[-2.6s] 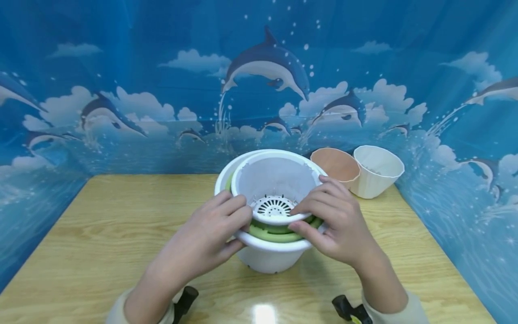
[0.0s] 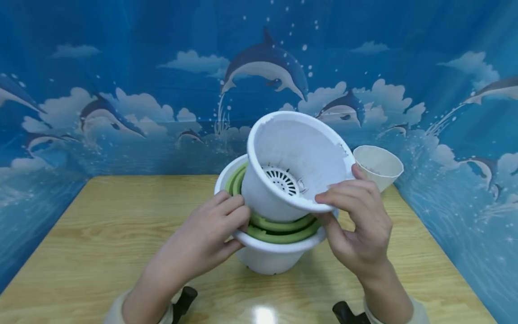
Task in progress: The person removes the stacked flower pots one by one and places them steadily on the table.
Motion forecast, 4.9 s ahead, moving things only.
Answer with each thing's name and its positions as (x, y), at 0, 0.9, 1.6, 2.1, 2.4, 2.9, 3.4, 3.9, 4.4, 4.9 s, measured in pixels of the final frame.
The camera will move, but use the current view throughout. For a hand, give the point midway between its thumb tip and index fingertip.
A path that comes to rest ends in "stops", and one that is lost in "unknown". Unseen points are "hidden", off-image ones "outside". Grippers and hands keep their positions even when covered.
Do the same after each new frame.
small white flower pot: (295, 167) (337, 143) (369, 134) (363, 136) (337, 141) (306, 160) (293, 168) (289, 170) (285, 167) (284, 162)
small green flower pot with label: (274, 224) (274, 224) (274, 224) (266, 204) (262, 209) (244, 218) (244, 218) (244, 218) (243, 218) (247, 213)
large green flower pot: (275, 238) (275, 238) (275, 238) (266, 248) (260, 256) (244, 267) (244, 268) (243, 268) (243, 269) (246, 262)
large white flower pot: (273, 251) (273, 251) (272, 251) (264, 259) (258, 269) (244, 280) (243, 282) (243, 281) (242, 282) (244, 275)
left hand: (245, 237) (244, 237) (244, 238) (229, 248) (216, 254) (200, 261) (196, 259) (196, 260) (197, 261) (198, 254)
right hand: (319, 202) (360, 193) (379, 176) (368, 169) (347, 174) (315, 184) (303, 191) (295, 197) stops

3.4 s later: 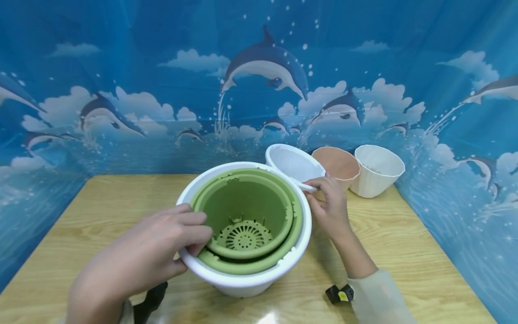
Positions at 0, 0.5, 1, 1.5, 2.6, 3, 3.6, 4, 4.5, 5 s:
small white flower pot: (293, 167) (289, 169) (285, 166) (284, 161) stops
small green flower pot with label: (244, 216) (244, 216) (244, 216) (247, 211) (251, 204) (251, 204) (251, 203) (252, 202) (258, 199) (259, 199)
large green flower pot: (244, 266) (244, 266) (244, 267) (247, 260) (250, 249) stops
large white flower pot: (244, 280) (244, 280) (243, 281) (245, 274) (248, 262) stops
left hand: (197, 258) (197, 259) (197, 260) (199, 252) (210, 244) (210, 243) (207, 241) (207, 241) (209, 242) (211, 241)
right hand: (304, 190) (295, 196) (293, 196) (293, 195) (267, 228) (266, 233) (267, 233) (266, 233) (270, 228) (276, 221)

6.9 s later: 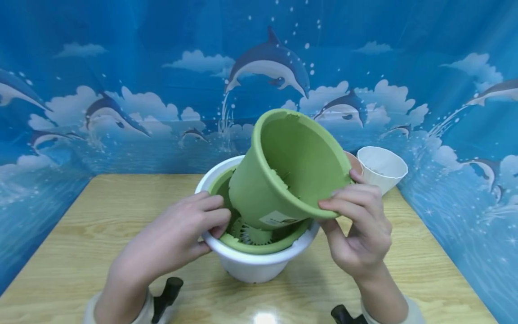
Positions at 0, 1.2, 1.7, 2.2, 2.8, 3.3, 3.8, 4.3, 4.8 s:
small green flower pot with label: (290, 172) (319, 155) (341, 149) (348, 148) (358, 149) (367, 156) (373, 166) (378, 177) (383, 187)
right hand: (321, 212) (357, 204) (372, 196) (376, 187) (383, 173) (384, 168) (377, 169) (377, 170) (384, 172)

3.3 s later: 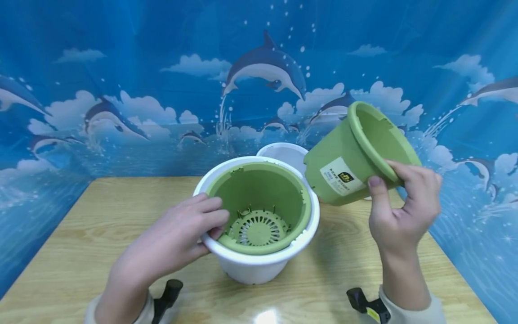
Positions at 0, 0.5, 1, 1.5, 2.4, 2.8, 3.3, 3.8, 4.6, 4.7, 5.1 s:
small green flower pot with label: (361, 156) (368, 166) (373, 177) (379, 187) (371, 200) (371, 204) (368, 210) (369, 211) (377, 208) stops
right hand: (378, 167) (371, 168) (372, 170) (379, 172) (363, 183) (359, 185) (357, 188) (352, 193) (349, 199) (349, 199) (347, 194)

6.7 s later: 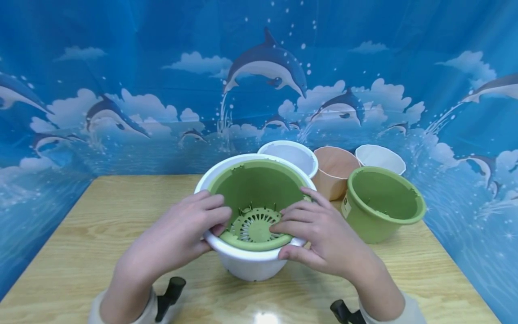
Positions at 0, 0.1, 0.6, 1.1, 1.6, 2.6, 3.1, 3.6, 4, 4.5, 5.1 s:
large green flower pot: (259, 205) (259, 205) (259, 205) (259, 205) (260, 204) (261, 198) (261, 197) (267, 199) (266, 199) (267, 197) (274, 191)
left hand: (222, 238) (222, 238) (222, 238) (217, 237) (213, 234) (214, 236) (215, 239) (225, 243) (224, 244) (228, 245) (228, 246)
right hand: (275, 242) (276, 244) (277, 246) (278, 246) (278, 247) (282, 232) (285, 225) (290, 221) (290, 221) (290, 217) (300, 212)

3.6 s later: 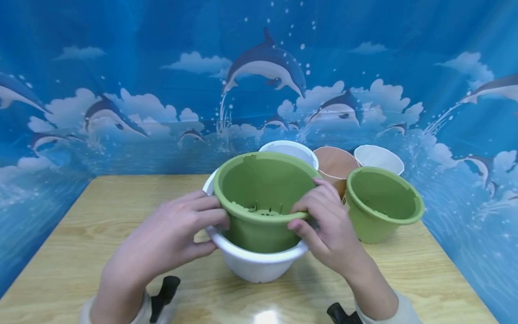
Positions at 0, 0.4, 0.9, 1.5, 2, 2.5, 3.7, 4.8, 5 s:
large green flower pot: (266, 199) (265, 199) (266, 197) (274, 191) (282, 184) (287, 177) (298, 166) (302, 166) (301, 172)
right hand: (290, 221) (289, 221) (290, 217) (300, 212) (310, 209) (321, 205) (343, 199) (349, 207) (352, 214)

